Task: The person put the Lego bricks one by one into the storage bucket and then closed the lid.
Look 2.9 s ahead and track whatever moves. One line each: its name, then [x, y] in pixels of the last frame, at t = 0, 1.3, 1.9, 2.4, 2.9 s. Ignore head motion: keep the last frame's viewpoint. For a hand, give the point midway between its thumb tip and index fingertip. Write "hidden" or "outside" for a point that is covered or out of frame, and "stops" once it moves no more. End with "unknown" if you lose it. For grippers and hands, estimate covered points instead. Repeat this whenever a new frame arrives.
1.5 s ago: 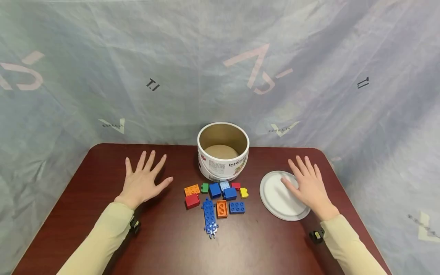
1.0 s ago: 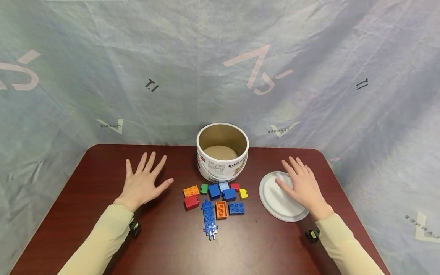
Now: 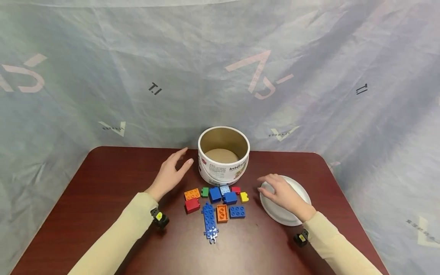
small yellow brick: [244, 197] [244, 196] [247, 193] [252, 183] [252, 161]
left hand: [189, 155] [201, 141] stops
right hand: [259, 185] [245, 197] [247, 194] [253, 185] [254, 163]

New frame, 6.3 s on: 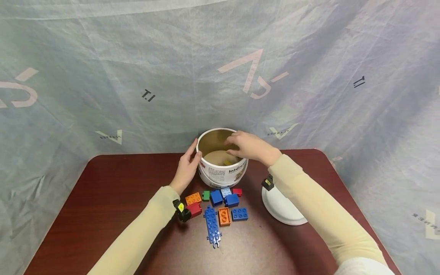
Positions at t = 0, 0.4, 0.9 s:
right hand: [227, 150] [237, 152] [246, 160]

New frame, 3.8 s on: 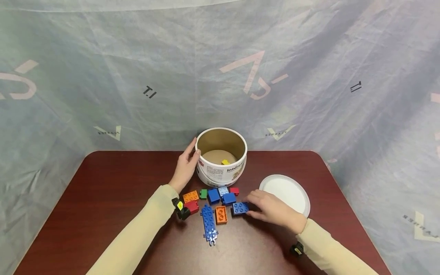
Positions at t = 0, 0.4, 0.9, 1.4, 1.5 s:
blue six-stud brick: [241, 208] [240, 199] [239, 186] [238, 174] [237, 172]
right hand: [246, 208] [245, 201] [244, 188] [244, 174] [243, 173]

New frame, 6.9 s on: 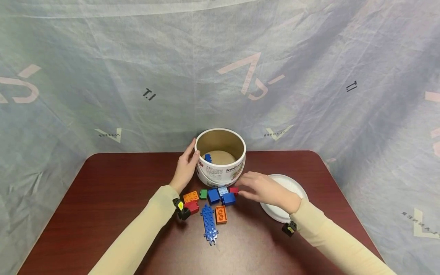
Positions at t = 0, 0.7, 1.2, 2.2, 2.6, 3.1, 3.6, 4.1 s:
blue square brick: [229, 199] [229, 199] [229, 198] [232, 199] [235, 197] [237, 192] [239, 181] [236, 168]
right hand: [237, 191] [235, 197] [232, 198] [234, 199] [237, 197] [240, 192] [243, 181] [241, 169]

